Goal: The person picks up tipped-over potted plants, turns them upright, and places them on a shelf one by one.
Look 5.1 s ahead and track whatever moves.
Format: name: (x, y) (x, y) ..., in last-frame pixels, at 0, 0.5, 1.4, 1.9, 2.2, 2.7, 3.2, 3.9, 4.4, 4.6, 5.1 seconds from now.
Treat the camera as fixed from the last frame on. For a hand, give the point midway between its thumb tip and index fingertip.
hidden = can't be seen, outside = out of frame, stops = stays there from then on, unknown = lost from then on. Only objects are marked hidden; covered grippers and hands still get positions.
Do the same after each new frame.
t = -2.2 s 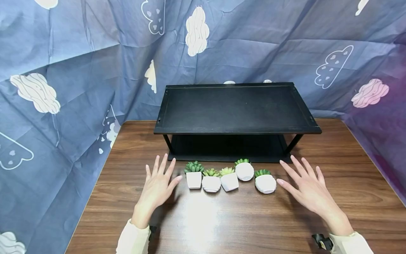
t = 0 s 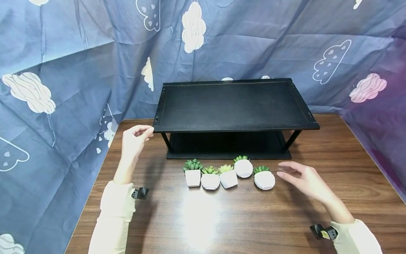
green succulent in round white pot: (264, 179) (264, 179) (263, 178) (263, 178) (263, 179) (264, 179) (267, 174) (271, 161) (268, 145) (265, 139) (259, 128)
right hand: (285, 170) (279, 172) (273, 177) (272, 179) (273, 179) (273, 178) (278, 172) (283, 160) (282, 145) (278, 138) (271, 127)

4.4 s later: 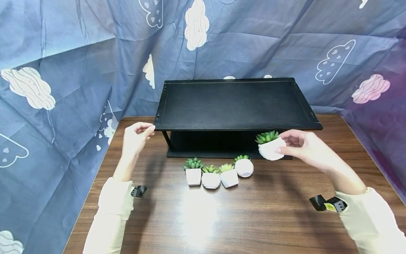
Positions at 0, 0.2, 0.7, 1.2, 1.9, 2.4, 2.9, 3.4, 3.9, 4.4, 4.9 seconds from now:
green succulent in round white pot: (270, 145) (268, 139) (262, 128) (255, 121) (237, 120) (243, 122) (240, 121) (230, 117) (217, 113) (206, 111) (197, 111)
right hand: (284, 145) (280, 138) (274, 127) (267, 120) (248, 119) (255, 122) (252, 121) (242, 118) (229, 115) (218, 113) (209, 113)

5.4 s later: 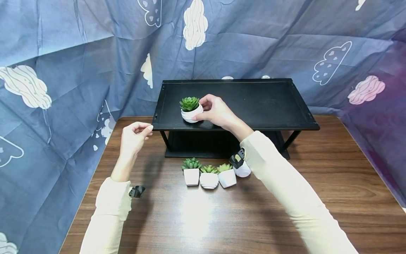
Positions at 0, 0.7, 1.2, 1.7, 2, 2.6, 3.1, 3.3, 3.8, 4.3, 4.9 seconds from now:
green succulent in round white pot: (191, 109) (188, 109) (184, 109) (179, 109) (175, 109) stops
right hand: (202, 112) (199, 111) (196, 111) (191, 111) (188, 111) (191, 111) (209, 110) (214, 113) (226, 118) (236, 121) (244, 126)

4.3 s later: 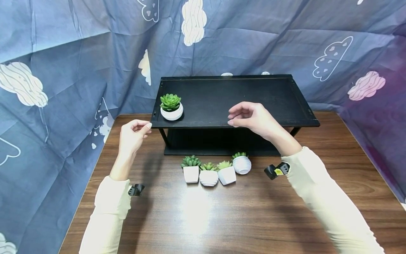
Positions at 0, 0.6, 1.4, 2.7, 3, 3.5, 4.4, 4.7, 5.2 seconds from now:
right hand: (236, 118) (244, 123) (253, 137) (257, 159) (255, 160) (251, 160) (253, 162) stops

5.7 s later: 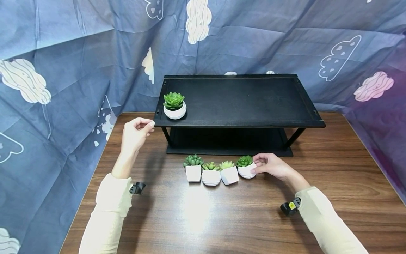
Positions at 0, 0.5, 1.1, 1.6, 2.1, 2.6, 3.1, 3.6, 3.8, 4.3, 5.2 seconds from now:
green succulent in ribbed round white pot: (247, 167) (248, 167) (247, 168) (247, 170) (247, 170) (247, 169) (247, 169) (249, 169) (251, 166) (254, 160) (251, 139)
right hand: (258, 166) (258, 168) (257, 168) (259, 170) (257, 170) (254, 171) (253, 171) (257, 170) (259, 168) (263, 162) (259, 141)

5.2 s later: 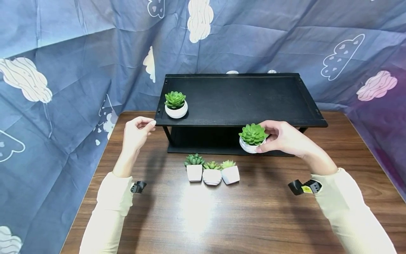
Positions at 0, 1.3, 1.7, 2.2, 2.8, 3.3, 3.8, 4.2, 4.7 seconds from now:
green succulent in ribbed round white pot: (253, 138) (227, 111) (220, 109) (214, 106) (209, 104) stops
right hand: (261, 141) (236, 114) (230, 111) (223, 108) (219, 108) (218, 108) (224, 109) (231, 111) (239, 117)

